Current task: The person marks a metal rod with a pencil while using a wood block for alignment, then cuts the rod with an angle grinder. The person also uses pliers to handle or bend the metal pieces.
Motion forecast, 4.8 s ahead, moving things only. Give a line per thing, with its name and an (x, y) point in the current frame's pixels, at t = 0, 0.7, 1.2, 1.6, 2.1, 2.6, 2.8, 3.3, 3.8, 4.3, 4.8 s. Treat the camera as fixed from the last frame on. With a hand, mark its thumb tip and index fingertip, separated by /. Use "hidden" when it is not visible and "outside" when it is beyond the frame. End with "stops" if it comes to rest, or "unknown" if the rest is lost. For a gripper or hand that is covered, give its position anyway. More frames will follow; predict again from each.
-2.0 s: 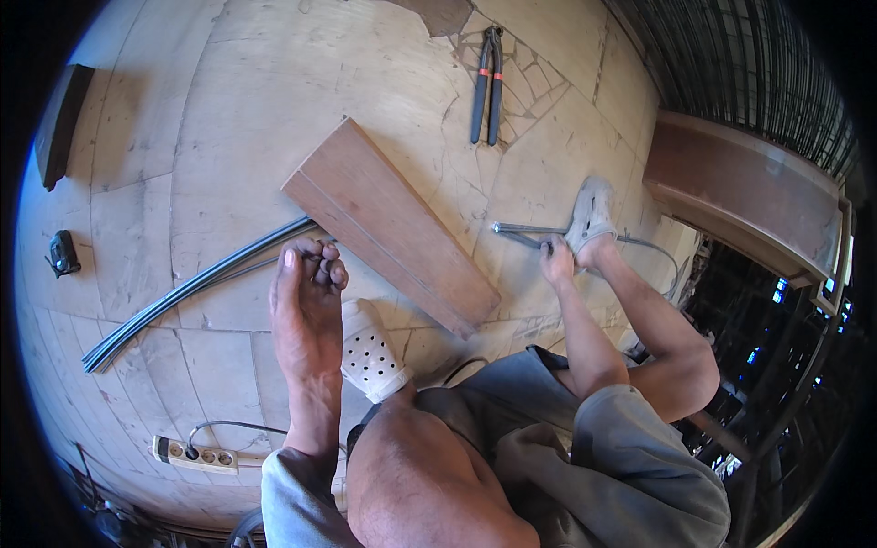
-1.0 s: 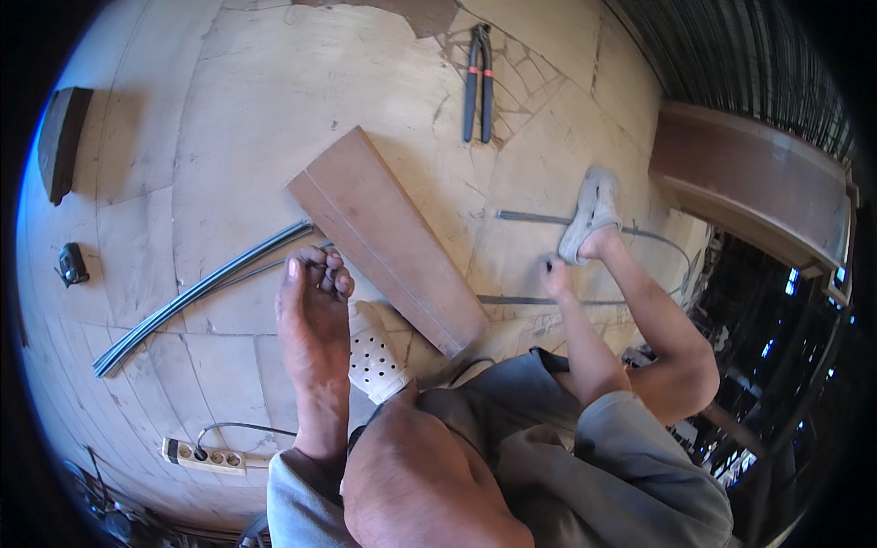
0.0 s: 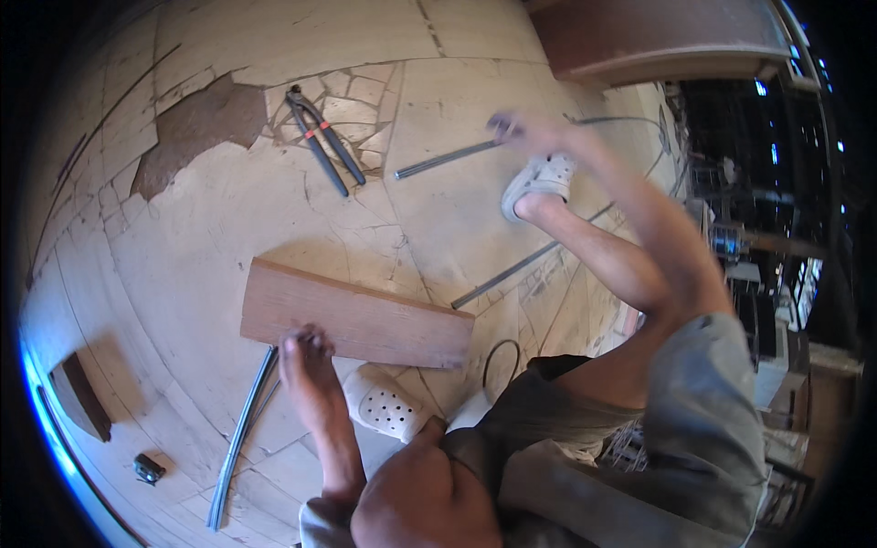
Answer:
reddish-brown wooden plank: (356, 315) (356, 315) (356, 315) (356, 315) (356, 315) (356, 315) (356, 315) (356, 315) (356, 315) (347, 319) (422, 292)
long U-bent bundle of metal rods: (562, 242) (562, 242) (562, 242) (576, 260) (558, 252) (557, 257) (565, 261) (550, 274) (550, 272) (557, 270) (580, 261)
left hand: (286, 340)/(301, 331) (350, 366)/(359, 290) (366, 353)/(341, 321) (289, 326)/(264, 308) (305, 330)/(291, 321) (263, 325)/(239, 298) (266, 317)/(238, 289) (241, 318)/(210, 283) (354, 347)/(359, 271) (341, 362)/(371, 288) (379, 288)/(334, 248)
right hand: (499, 140)/(492, 127) (500, 293)/(491, 276) (490, 313)/(482, 299) (530, 273)/(536, 273) (504, 269)/(506, 277) (517, 270)/(513, 277) (520, 278)/(520, 286) (476, 328)/(473, 313) (504, 303)/(495, 295) (511, 305)/(506, 293) (531, 294)/(530, 279)

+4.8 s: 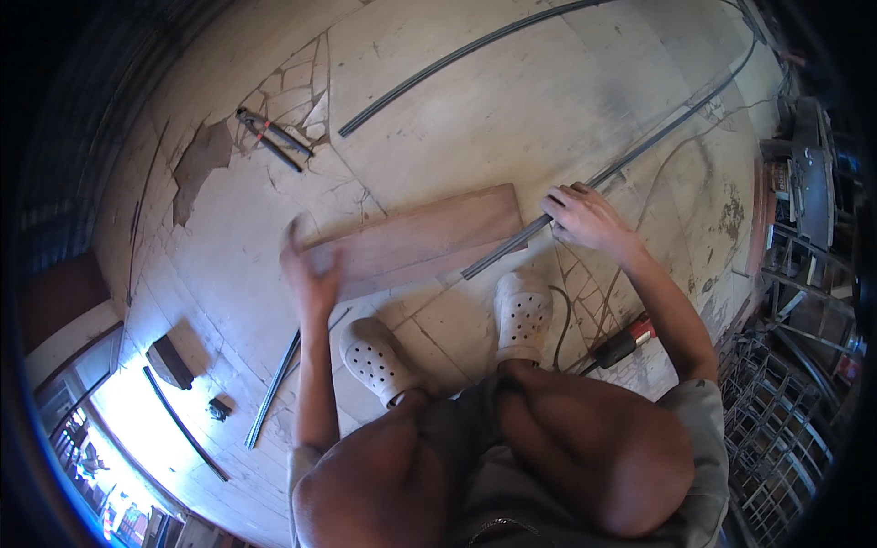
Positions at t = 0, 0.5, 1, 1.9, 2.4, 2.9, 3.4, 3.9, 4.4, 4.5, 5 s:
reddish-brown wooden plank: (411, 242) (403, 213) (514, 172) (561, 159) (584, 119) (613, 142) (605, 131) stops
long U-bent bundle of metal rods: (610, 171) (588, 160) (593, 155) (601, 151) (585, 143) (610, 131) stops
purple and white marker pen: (136, 216) (136, 216) (136, 216) (136, 216) (136, 216) (136, 216) (136, 216) (136, 216) (144, 228) (142, 224) (174, 186)
single thin metal rod: (141, 204) (141, 204) (141, 204) (141, 204) (141, 204) (141, 204) (141, 204) (141, 204) (148, 230) (149, 221) (182, 179)
left hand: (344, 249)/(292, 224) (290, 208)/(280, 214) (416, 136)/(404, 137) (537, 200)/(517, 207) (531, 205)/(510, 192) (301, 307)/(285, 307) (242, 344)/(226, 346) (216, 275)/(196, 287) (212, 277)/(196, 290) (211, 274)/(193, 286) (205, 282)/(186, 293)
right hand: (559, 227)/(551, 207) (538, 213)/(526, 185) (530, 215)/(517, 185) (574, 221)/(608, 177) (591, 179)/(619, 143) (592, 234)/(618, 212) (575, 118)/(590, 92) (152, 249)/(147, 242) (146, 228)/(139, 224) (144, 225)/(141, 221) (179, 179)/(171, 173)

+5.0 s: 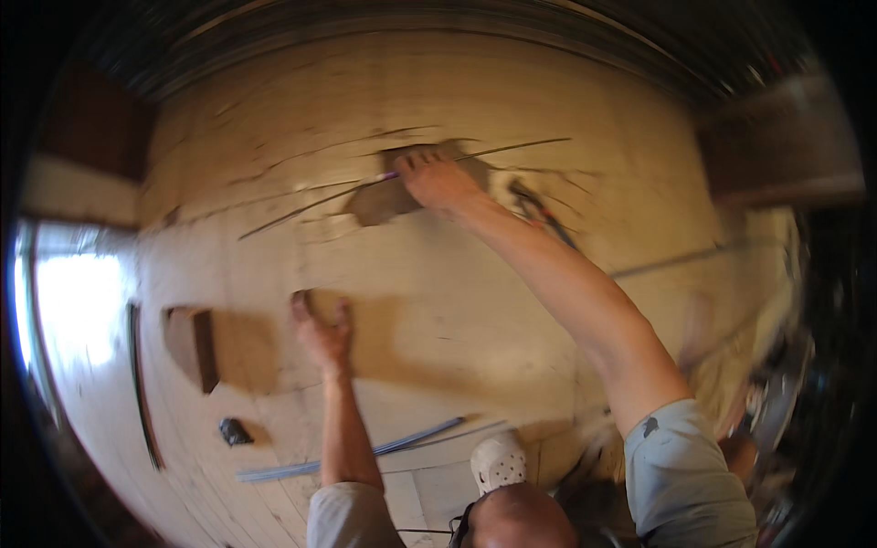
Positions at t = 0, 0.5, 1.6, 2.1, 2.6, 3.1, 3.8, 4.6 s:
long U-bent bundle of metal rods: (706, 352) (706, 352) (706, 352) (702, 372) (697, 369) stops
purple and white marker pen: (393, 174) (799, 301) (700, 382) (679, 387) (674, 383) (669, 382) (667, 381) (656, 383)
single thin metal rod: (404, 174) hidden (687, 389) (678, 388) (670, 386) (665, 385) (660, 383) hidden
left hand: (339, 302)/(301, 292) (393, 267)/(362, 246) (658, 400)/(660, 392) (659, 392)/(660, 385) (651, 395)/(652, 388) stops
right hand: (415, 178)/(408, 160) (788, 309)/(788, 301) (691, 384)/(692, 377) (680, 385)/(679, 379) (673, 382)/(675, 379) (670, 382)/(671, 378) (669, 381)/(669, 376) (658, 388)/(659, 380)

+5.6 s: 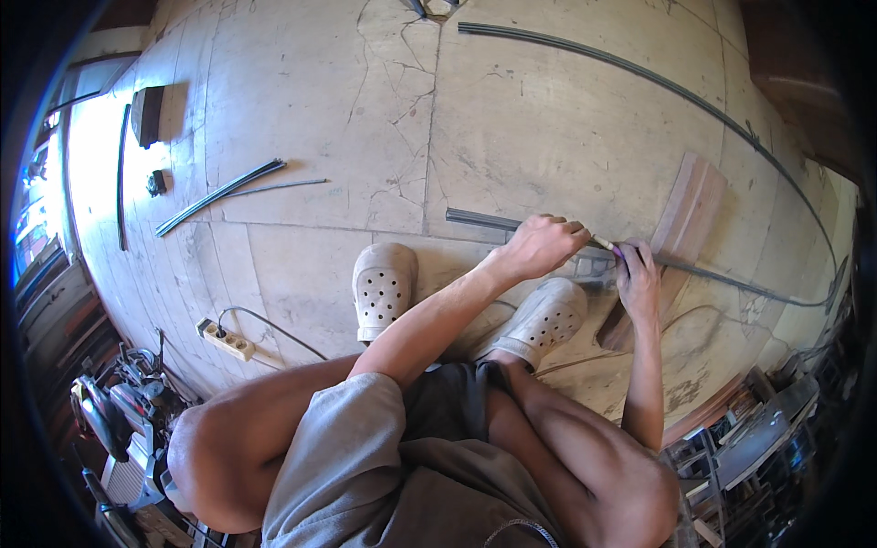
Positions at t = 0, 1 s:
purple and white marker pen: (611, 248) (718, 291)
left hand: (577, 245)/(578, 238) (559, 235)/(565, 230)
right hand: (622, 258)/(620, 246) (710, 275)/(704, 284)

